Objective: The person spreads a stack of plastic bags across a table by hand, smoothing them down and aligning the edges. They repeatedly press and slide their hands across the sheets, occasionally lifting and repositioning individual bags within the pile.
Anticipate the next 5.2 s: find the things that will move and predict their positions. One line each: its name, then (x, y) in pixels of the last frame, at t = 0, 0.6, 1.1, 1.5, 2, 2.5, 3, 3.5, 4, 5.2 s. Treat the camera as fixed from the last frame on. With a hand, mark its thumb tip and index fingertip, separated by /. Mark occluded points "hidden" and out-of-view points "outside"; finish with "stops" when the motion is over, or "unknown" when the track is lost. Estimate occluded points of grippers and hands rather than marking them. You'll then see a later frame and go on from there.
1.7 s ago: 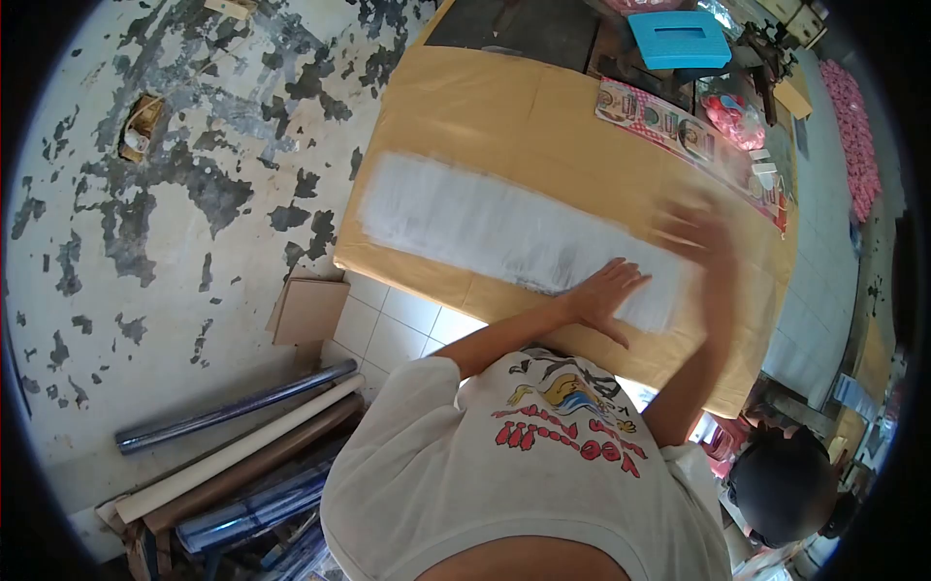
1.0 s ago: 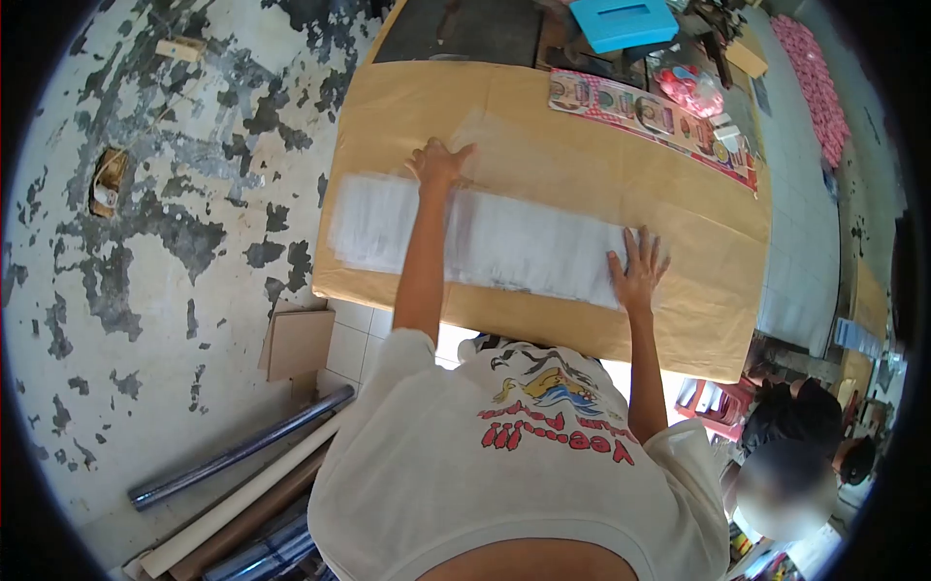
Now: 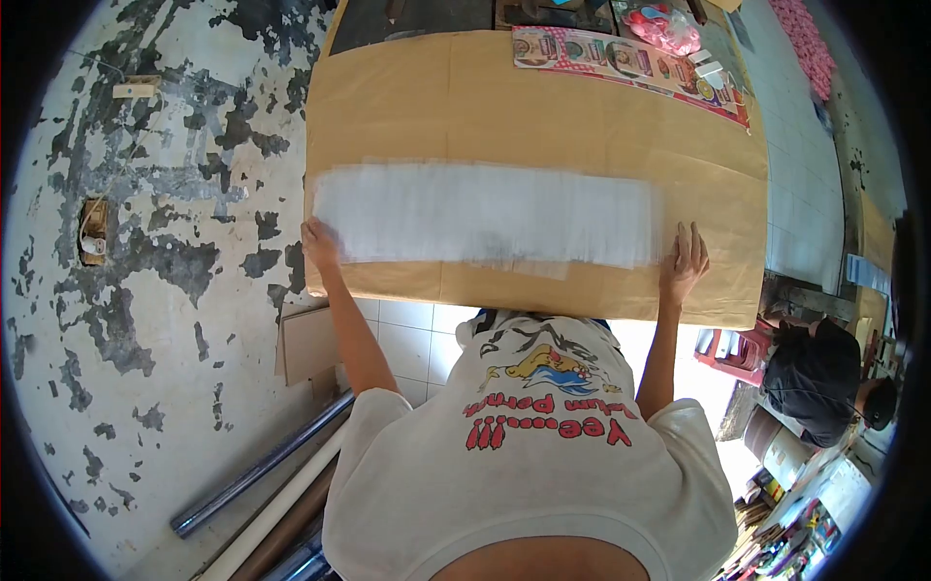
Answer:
fanned stack of clear plastic bags: (489, 214) (479, 214) (480, 213) (494, 212) (487, 211) (495, 212) (527, 219) (560, 227) (544, 221) (482, 212)
clear plastic bag: hidden hidden hidden hidden hidden hidden hidden (737, 264) (787, 211) (414, 203)
left hand: (315, 218)/(312, 221) (324, 217)/(309, 221) (573, 280)/(565, 240) (577, 268)/(562, 225) (380, 210)/(351, 194) (472, 189)/(445, 152) (612, 273)/(618, 229) (613, 269)/(622, 228) (605, 252)/(597, 228) (392, 172)/(402, 174)
right hand: (678, 244)/(682, 224) (520, 226)/(537, 183) (539, 176)/(546, 166) (565, 194)/(575, 171) (565, 204)/(578, 177) (565, 207)/(579, 178) (688, 211)/(712, 202) (758, 261)/(754, 269) (797, 225)/(781, 237) (675, 219)/(686, 207)

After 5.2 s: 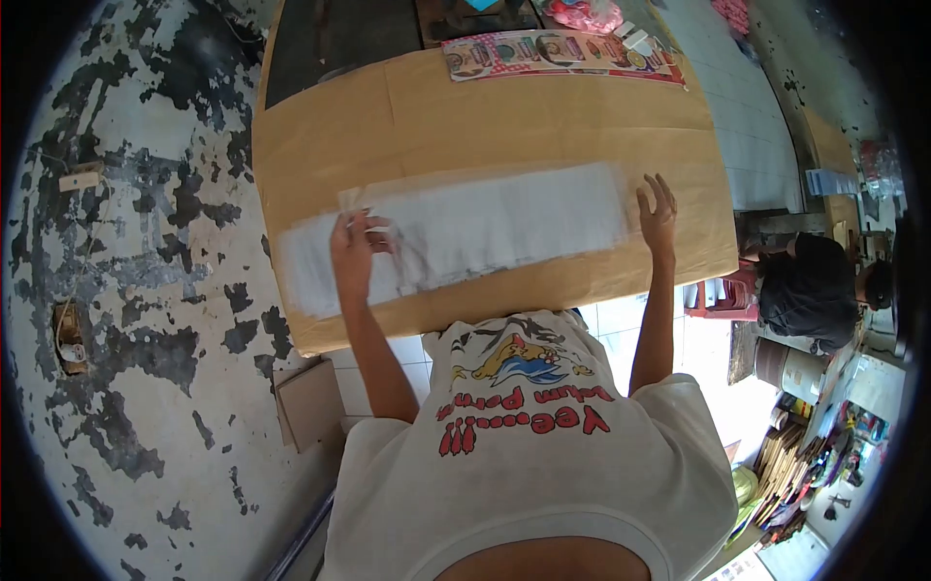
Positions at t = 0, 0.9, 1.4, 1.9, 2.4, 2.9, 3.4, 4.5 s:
fanned stack of clear plastic bags: (458, 232) (460, 236) (457, 238) (453, 236) (436, 234) (436, 234) (442, 238) (453, 238)
clear plastic bag: hidden hidden (707, 208) (661, 177) (420, 232) (343, 264) hidden hidden
clear plastic bag: hidden hidden hidden hidden hidden hidden (676, 196) (691, 175)
left hand: (360, 213)/(370, 212) (280, 265)/(284, 271) (284, 261)/(286, 272) (286, 260)/(286, 272) (406, 208)/(417, 217) (302, 243)/(315, 244) (270, 260)/(270, 264) (289, 256)/(260, 257)
right hand: (641, 190)/(648, 176) (717, 196)/(724, 201) (736, 198)/(739, 192) (693, 133)/(681, 145) (405, 255)/(412, 250) (665, 178)/(676, 169) (699, 188)/(730, 196) (704, 137)/(683, 148)

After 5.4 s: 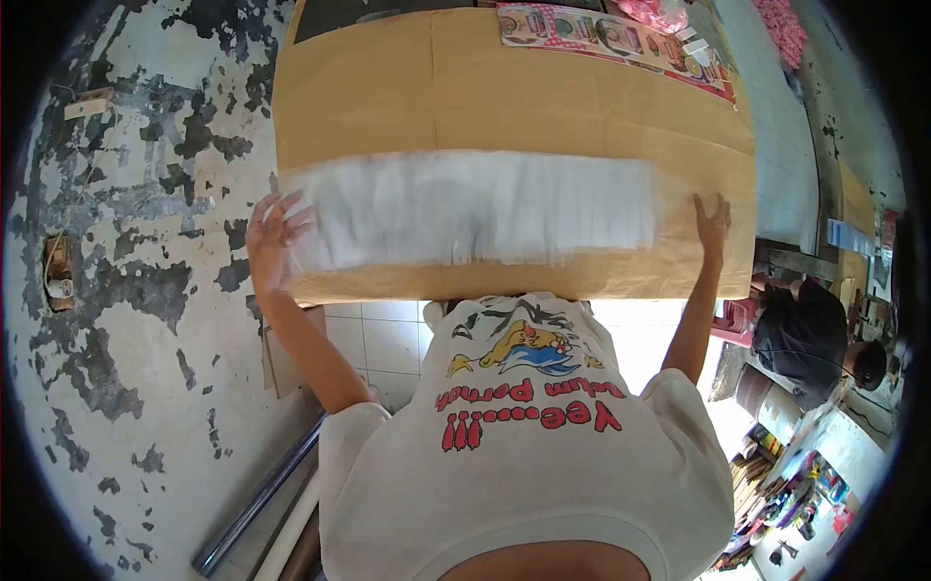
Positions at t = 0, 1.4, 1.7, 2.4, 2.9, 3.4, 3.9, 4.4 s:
clear plastic bag: hidden (779, 227) (805, 209) (453, 188) (316, 224) hidden hidden hidden
clear plastic bag: hidden hidden hidden hidden (700, 229) (687, 238) (722, 249) (568, 227)
left hand: (275, 205)/(280, 196) (534, 246)/(536, 193) (517, 213)/(514, 169) (400, 178)/(427, 183) (266, 219)/(276, 224) (283, 206)/(278, 210) (526, 195)/(539, 203) (480, 211)/(497, 210)
right hand: (696, 197)/(719, 191) (802, 239)/(798, 237) (849, 212)/(841, 198) (588, 213)/(598, 156) (716, 210)/(746, 216) (734, 226)/(740, 231) (784, 219)/(766, 228) (587, 224)/(590, 161)

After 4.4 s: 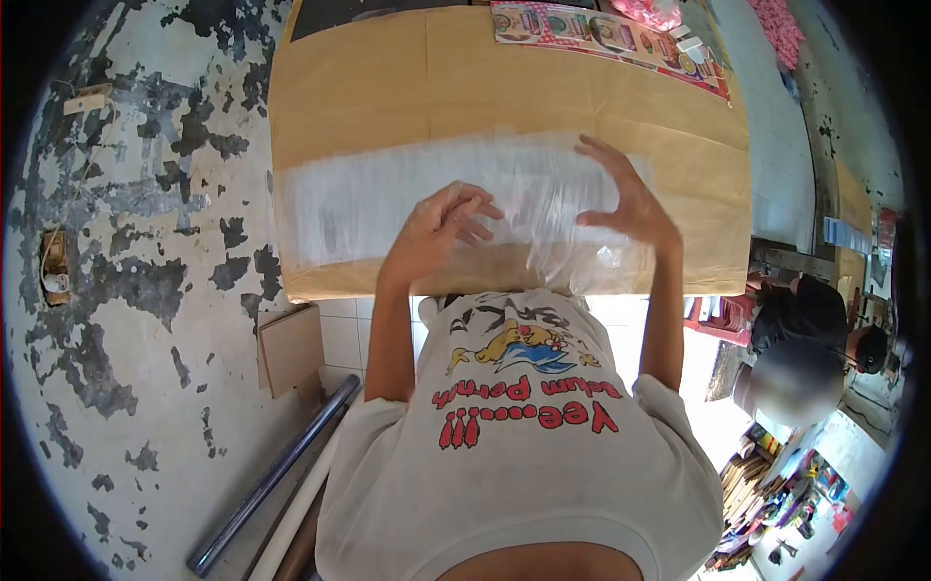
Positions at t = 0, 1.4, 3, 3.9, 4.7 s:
fanned stack of clear plastic bags: (463, 196) (463, 193) (475, 193) (534, 190) (533, 188)
clear plastic bag: hidden hidden hidden (714, 243) (601, 157)
left hand: (472, 201)/(488, 201) (331, 191)/(310, 190) (509, 249)/(494, 191) (619, 258)/(621, 200) (606, 185)/(611, 195)
right hand: (579, 216)/(581, 152) (578, 143)/(588, 132) (602, 160)/(604, 137) (741, 229)/(739, 233) (591, 224)/(593, 199)

